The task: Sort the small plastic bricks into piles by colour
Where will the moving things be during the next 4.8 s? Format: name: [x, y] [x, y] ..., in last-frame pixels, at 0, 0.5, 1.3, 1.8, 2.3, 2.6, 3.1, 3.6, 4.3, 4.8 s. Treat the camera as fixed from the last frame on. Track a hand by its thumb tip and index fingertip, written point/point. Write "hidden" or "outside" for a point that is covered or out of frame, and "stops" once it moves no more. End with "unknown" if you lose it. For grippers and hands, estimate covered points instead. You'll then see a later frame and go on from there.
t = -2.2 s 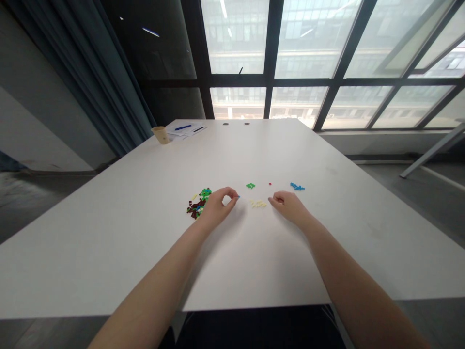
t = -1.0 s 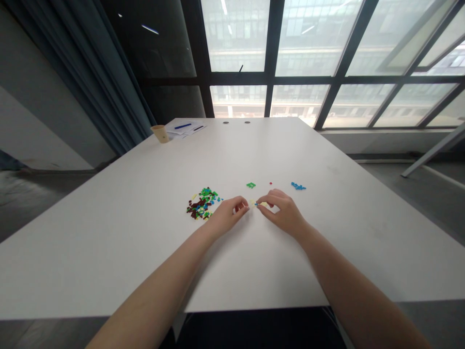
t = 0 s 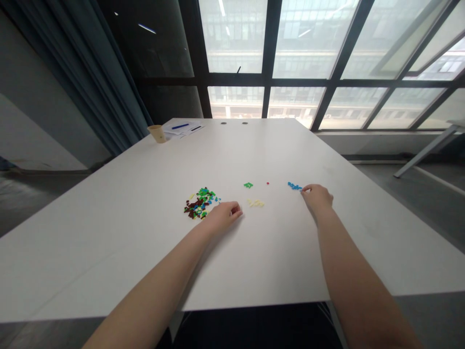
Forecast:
small blue brick: hidden hidden hidden [226, 202] [247, 210] [250, 212] [249, 212] [249, 213] [251, 212] [269, 195]
left hand: [242, 213]/[239, 217] [242, 214]/[239, 217] [218, 204]/[221, 203] [223, 203]/[225, 204] [249, 212]/[248, 211] [251, 212]/[250, 210] [250, 214]/[250, 213] [251, 216]/[250, 216] [252, 213]/[250, 216] [251, 210]/[251, 217]
right hand: [304, 192]/[303, 192] [303, 191]/[303, 189] [267, 213]/[281, 214] [267, 212]/[281, 213] [264, 209]/[279, 211] [260, 208]/[272, 214] [256, 211]/[254, 210] [254, 214]/[249, 215] [253, 211]/[252, 212] [273, 195]/[270, 195]

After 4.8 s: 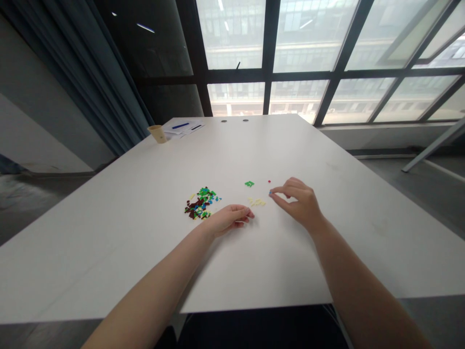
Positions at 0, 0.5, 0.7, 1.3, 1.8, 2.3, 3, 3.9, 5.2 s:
small blue brick: [270, 194] [308, 188] [306, 187] hidden hidden hidden hidden hidden hidden
small blue brick: hidden hidden hidden hidden hidden [228, 198] [248, 206] [250, 209] [303, 188]
left hand: [253, 210]/[252, 217] [253, 210]/[251, 213] [253, 210]/[252, 214] [221, 190]/[220, 190] [220, 199]/[223, 200] [227, 199]/[227, 200] [248, 207]/[246, 208] [251, 212]/[248, 209] [256, 219]/[257, 220]
right hand: [275, 194]/[271, 195] [311, 189]/[309, 189] [308, 187]/[308, 187] [293, 182]/[305, 192] [269, 206]/[284, 208] [269, 206]/[283, 208] [258, 210]/[257, 212] [256, 209]/[252, 211] [303, 188]/[304, 189]

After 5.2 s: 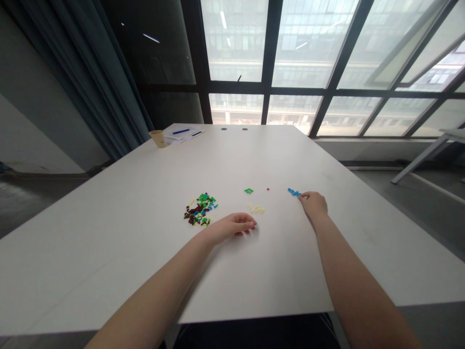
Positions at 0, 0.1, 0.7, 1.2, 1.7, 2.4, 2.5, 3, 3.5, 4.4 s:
small pale yellow brick: hidden hidden hidden hidden [228, 201] [248, 208] [248, 207] [250, 210] stops
left hand: [256, 225]/[256, 227] [255, 223]/[255, 226] [213, 204]/[217, 203] [216, 206]/[219, 207] [227, 202]/[227, 203] [248, 209]/[247, 209] [249, 209]/[247, 209] [250, 213]/[251, 213] [251, 214]/[253, 217] [253, 216]/[253, 217]
right hand: [300, 197]/[300, 197] [301, 195]/[302, 196] [273, 208]/[284, 210] [272, 207]/[283, 210] [270, 208]/[282, 211] [258, 212]/[265, 219] [256, 214]/[259, 217] [254, 215]/[249, 210] stops

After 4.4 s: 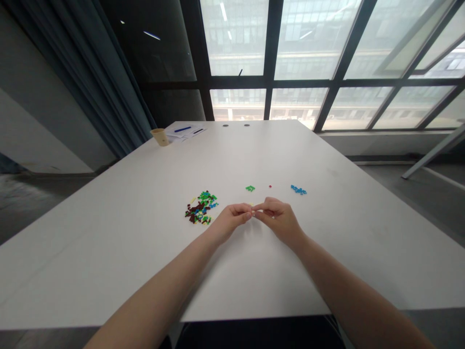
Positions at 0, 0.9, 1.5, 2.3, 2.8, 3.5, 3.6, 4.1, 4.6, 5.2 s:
small pale yellow brick: [253, 211] [267, 208] hidden hidden hidden hidden hidden hidden hidden hidden
small blue brick: hidden hidden hidden [228, 200] [252, 214] [252, 215] [252, 216] [251, 216] [265, 205] [306, 195]
left hand: [254, 216]/[255, 217] [250, 207]/[251, 211] [211, 200]/[215, 199] [227, 202]/[229, 202] [253, 217]/[252, 218] [252, 216]/[252, 220] [254, 215]/[252, 219] [253, 214]/[251, 219] [254, 212]/[254, 219] [252, 208]/[254, 217]
right hand: [254, 213]/[251, 211] [270, 209]/[268, 207] [274, 202]/[286, 211] [272, 203]/[283, 211] [259, 214]/[265, 221] [256, 218]/[253, 218] [256, 218]/[253, 217] [254, 217]/[252, 217] [268, 206]/[265, 206] [308, 196]/[309, 195]

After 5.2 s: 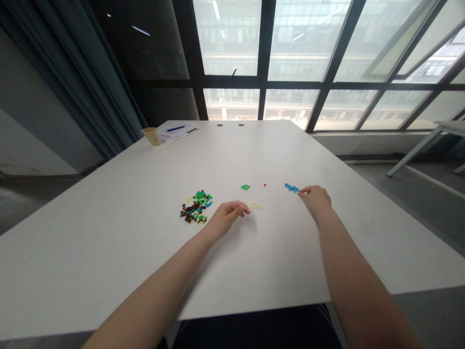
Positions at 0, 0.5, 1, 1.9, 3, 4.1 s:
left hand: [247, 206]/[249, 215] [244, 204]/[248, 213] [239, 199]/[244, 209] [209, 201]/[213, 200] [238, 202]/[238, 205] [249, 211]/[250, 212]
right hand: [301, 194]/[301, 193] [302, 193]/[302, 192] [303, 195]/[299, 193] [272, 205]/[283, 211] [262, 208]/[272, 214] [253, 213]/[249, 212]

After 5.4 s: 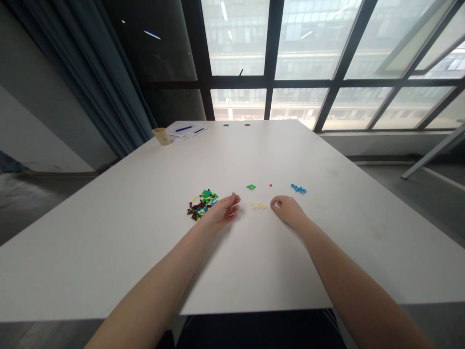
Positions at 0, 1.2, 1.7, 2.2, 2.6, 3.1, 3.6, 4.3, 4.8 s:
small green brick: hidden hidden [217, 200] [249, 209] [253, 211] [253, 212] [265, 207] [261, 194] [255, 190]
left hand: [236, 193]/[236, 198] [218, 201]/[219, 202] [222, 199]/[223, 200] [251, 211]/[248, 211] [253, 211]/[251, 213] [254, 213]/[250, 213] [259, 225]/[256, 228] [249, 213]/[246, 217] [221, 189]/[218, 194]
right hand: [274, 206]/[271, 208] [281, 205]/[278, 210] [281, 206]/[278, 210] [266, 206]/[261, 207] [258, 215]/[257, 213] [259, 213]/[255, 214] [269, 208]/[268, 210] [264, 194]/[262, 196] [258, 190]/[257, 190]

